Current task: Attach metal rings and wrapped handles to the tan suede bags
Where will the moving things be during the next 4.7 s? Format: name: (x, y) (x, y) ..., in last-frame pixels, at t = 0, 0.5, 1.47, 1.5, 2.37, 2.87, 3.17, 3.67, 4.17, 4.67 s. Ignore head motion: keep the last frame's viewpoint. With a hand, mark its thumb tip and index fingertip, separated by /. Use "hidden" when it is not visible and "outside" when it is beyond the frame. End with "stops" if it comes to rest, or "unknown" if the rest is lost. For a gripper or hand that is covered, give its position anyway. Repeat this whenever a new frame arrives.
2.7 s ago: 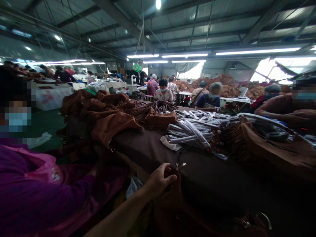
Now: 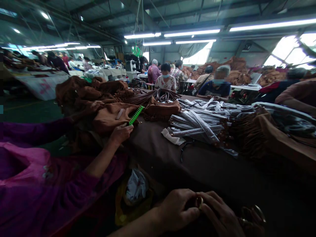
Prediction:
tan suede fringed bag: (202, 232) hidden hidden hidden outside outside outside outside outside outside
gold metal ring: (198, 201) (197, 197) hidden hidden (201, 198) (198, 199) (199, 201) (199, 201) (199, 203) (202, 211)
gold metal ring: (259, 214) hidden hidden hidden (241, 207) (240, 204) (238, 202) (239, 202) (238, 203) (241, 205)
left hand: (201, 213)/(203, 204) (191, 197)/(191, 192) unknown
right hand: (202, 203)/(196, 195) (200, 155)/(198, 156) (182, 129)/(183, 132) (183, 129)/(184, 132) unknown

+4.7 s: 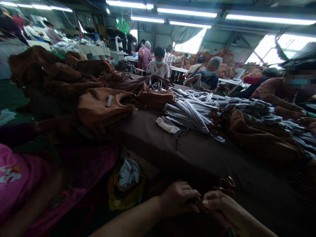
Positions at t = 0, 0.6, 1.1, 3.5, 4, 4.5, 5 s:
tan suede fringed bag: (200, 224) (199, 229) outside (213, 216) (234, 222) (245, 221) (244, 221)
white wrapped handle: (231, 233) hidden hidden (254, 202) (191, 149) (191, 155) (192, 156)
gold metal ring: (197, 191) (200, 198) hidden (202, 170) hidden hidden hidden
gold metal ring: (231, 182) (230, 183) (227, 183) (250, 188) (275, 200) (250, 195) (244, 199)
left hand: (201, 215)/(201, 195) (199, 198)/(194, 197) (201, 221)/(195, 214) (206, 171)/(199, 163) (276, 195)/(259, 190) (263, 195)/(241, 183) (253, 194)/(243, 188)
right hand: (202, 200)/(208, 208) (203, 200)/(208, 218) (202, 210)/(211, 229) unknown

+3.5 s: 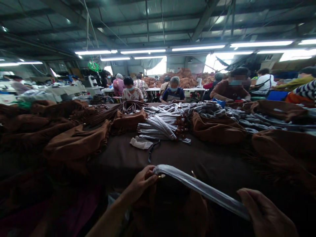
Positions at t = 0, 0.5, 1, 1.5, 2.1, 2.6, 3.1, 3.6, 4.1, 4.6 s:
tan suede fringed bag: (173, 214) (173, 208) (182, 203) (182, 204) (182, 207) (182, 209) (180, 210) (179, 209) stops
white wrapped handle: (197, 186) (142, 159) (147, 165) (150, 165) (159, 175) (164, 172) (152, 160) (156, 165) (149, 161) (151, 163)
gold metal ring: (160, 174) hidden hidden hidden (143, 173) (143, 175) (143, 172) (143, 170) hidden hidden
gold metal ring: (194, 175) (199, 177) (199, 181) (197, 187) hidden hidden hidden hidden hidden (196, 190)
left hand: (159, 174)/(160, 169) (198, 173)/(191, 174) (203, 177)/(191, 174) (200, 179)/(194, 178) (199, 179)/(195, 182) (198, 180)/(195, 179) (200, 189)/(194, 184) (203, 185)/(196, 187) (202, 191)/(194, 187) (207, 178)/(195, 186)

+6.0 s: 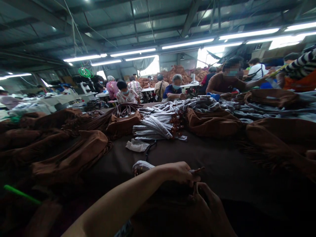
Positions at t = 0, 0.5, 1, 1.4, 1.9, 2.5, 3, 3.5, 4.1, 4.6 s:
tan suede fringed bag: (170, 216) (170, 215) (168, 216) (168, 218) (168, 220) (166, 223) (165, 226) (164, 230) (169, 234) (170, 234)
white wrapped handle: (147, 165) (146, 168) (142, 163) (143, 163) (141, 164) (142, 166) (144, 165) (146, 166) (140, 179) (143, 175)
gold metal ring: hidden (194, 189) (192, 193) (190, 195) (191, 195) (188, 201) (185, 211) (186, 212) (191, 198) (191, 198)
left hand: (205, 183)/(192, 186) (204, 184)/(190, 187) (191, 185)/(184, 185) (192, 193)/(186, 190) (192, 188)/(185, 185) (187, 195)/(183, 195) (183, 204)/(177, 202) (185, 207)/(179, 206) (191, 205)/(189, 208) (194, 203)/(189, 206)
right hand: (196, 192)/(194, 192) (194, 192)/(193, 191) (193, 198)/(190, 190) (191, 199)/(190, 198) (191, 199)/(191, 198) (187, 207)/(188, 206) (185, 217)/(183, 209) (187, 218)/(186, 213) (191, 206)/(192, 204) (194, 207)/(188, 194)

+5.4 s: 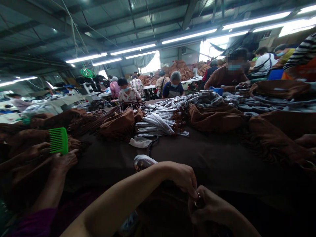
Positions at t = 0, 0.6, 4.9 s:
tan suede fringed bag: (170, 216) (176, 218) (129, 83)
white wrapped handle: (147, 160) (148, 167) hidden
gold metal ring: (198, 199) (200, 190) hidden
left hand: (199, 203)/(193, 196) (197, 193)/(193, 192) (61, 87)/(64, 74)
right hand: (190, 218)/(193, 216) (189, 192)/(201, 200) unknown

